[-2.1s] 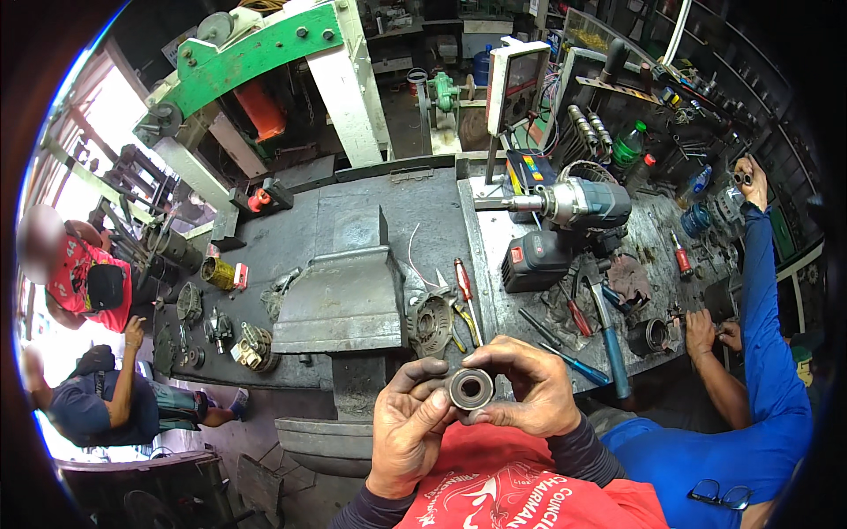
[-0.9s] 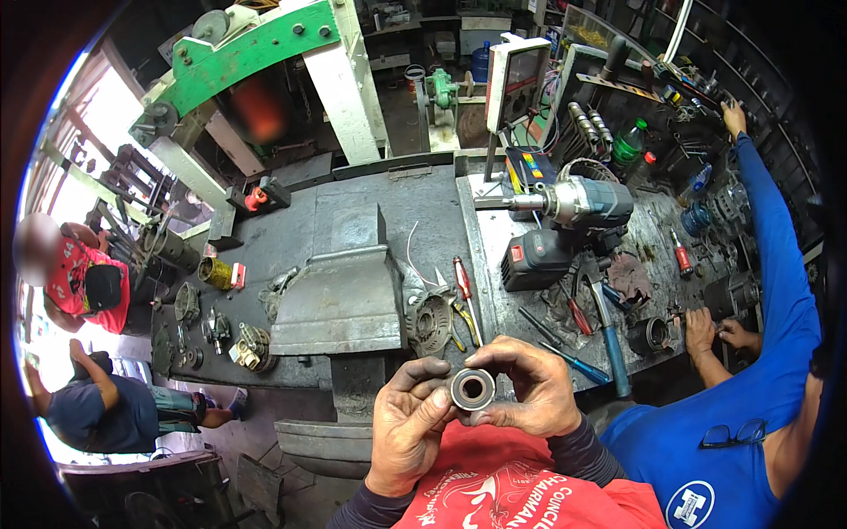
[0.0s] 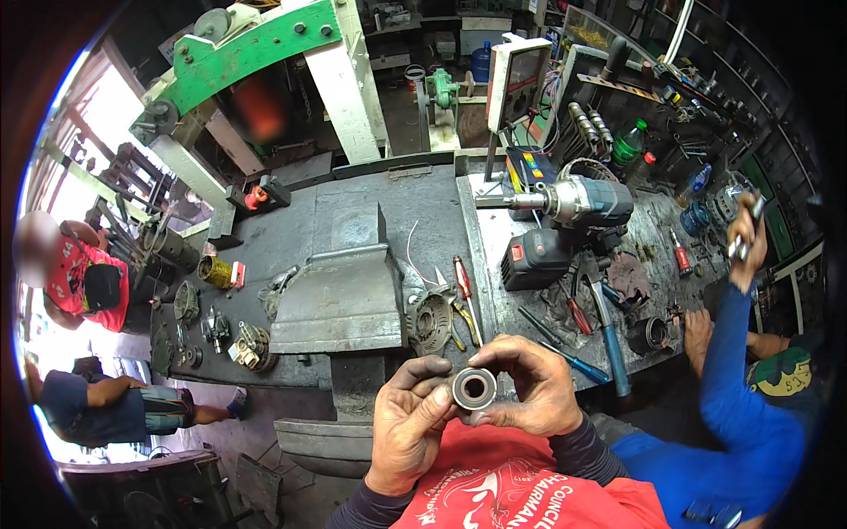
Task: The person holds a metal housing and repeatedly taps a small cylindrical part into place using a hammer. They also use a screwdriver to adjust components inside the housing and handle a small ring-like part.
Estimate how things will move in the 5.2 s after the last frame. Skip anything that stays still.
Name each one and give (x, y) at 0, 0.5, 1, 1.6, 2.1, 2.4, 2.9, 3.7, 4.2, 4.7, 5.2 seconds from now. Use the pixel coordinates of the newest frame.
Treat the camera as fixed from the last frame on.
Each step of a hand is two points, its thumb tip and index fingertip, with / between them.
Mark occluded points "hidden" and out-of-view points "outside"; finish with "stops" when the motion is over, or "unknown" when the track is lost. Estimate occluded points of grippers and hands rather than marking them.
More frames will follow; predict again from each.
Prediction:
round metal ball bearing: (474, 389) (470, 397) (471, 394) (472, 395) (497, 398) (526, 393) (533, 356) (545, 358) (542, 346) (543, 346) hidden
left hand: (440, 391)/(441, 361) (436, 383)/(441, 359) (441, 373)/(448, 358) (451, 390)/(444, 370) (485, 383)/(474, 365) (525, 395)/(511, 359) (532, 356)/(516, 332) (546, 353)/(529, 332) (543, 372)/(521, 328) (544, 372)/(523, 324) (500, 355)/(510, 346)
right hand: (471, 426)/(474, 360) (450, 435)/(479, 370) (445, 430)/(483, 371) (459, 418)/(484, 371) (495, 422)/(512, 378) (527, 410)/(539, 380) (553, 376)/(553, 379) (565, 364)/(561, 365) (578, 332)/(570, 322) (691, 134)/(692, 131) (684, 112)/(680, 113)

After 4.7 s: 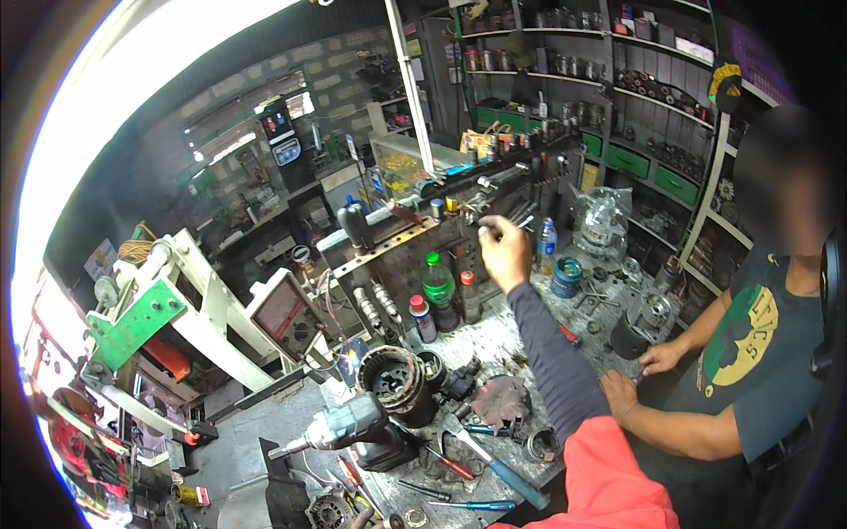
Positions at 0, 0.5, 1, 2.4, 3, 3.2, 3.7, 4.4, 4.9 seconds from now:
round metal ball bearing: (394, 521) hidden hidden outside outside outside outside stops
left hand: outside/(373, 509) outside/(369, 527) outside/(360, 528) outside outside outside outside stops
right hand: (482, 230)/(484, 222) (483, 197)/(482, 198) (501, 194)/(502, 189) outside outside outside outside outside outside

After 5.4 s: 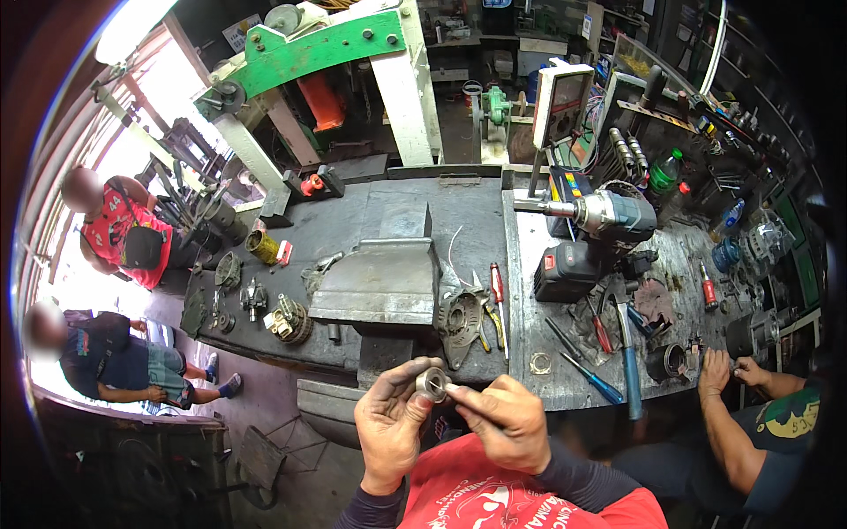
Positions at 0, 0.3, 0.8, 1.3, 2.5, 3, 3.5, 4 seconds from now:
round metal ball bearing: (433, 385) (440, 396) (443, 397) (449, 394) (447, 401) (444, 397) (443, 391) (432, 395)
thin metal pick tool: (442, 387) (472, 395) (463, 394) (468, 393) (460, 397) (456, 395) (453, 391) (474, 415)
left hand: (429, 392)/(422, 361) (416, 397)/(439, 367) (421, 405)/(449, 373) (440, 402)/(455, 374) (448, 411)/(453, 383) (438, 402)/(452, 384) (429, 391)/(447, 377) (402, 381)/(436, 365)
right hand: (464, 415)/(450, 389) (500, 403)/(488, 381) (493, 405)/(478, 382) (497, 409)/(482, 388) (493, 410)/(467, 388) (485, 402)/(462, 386) (457, 406)/(459, 386) (479, 424)/(484, 404)

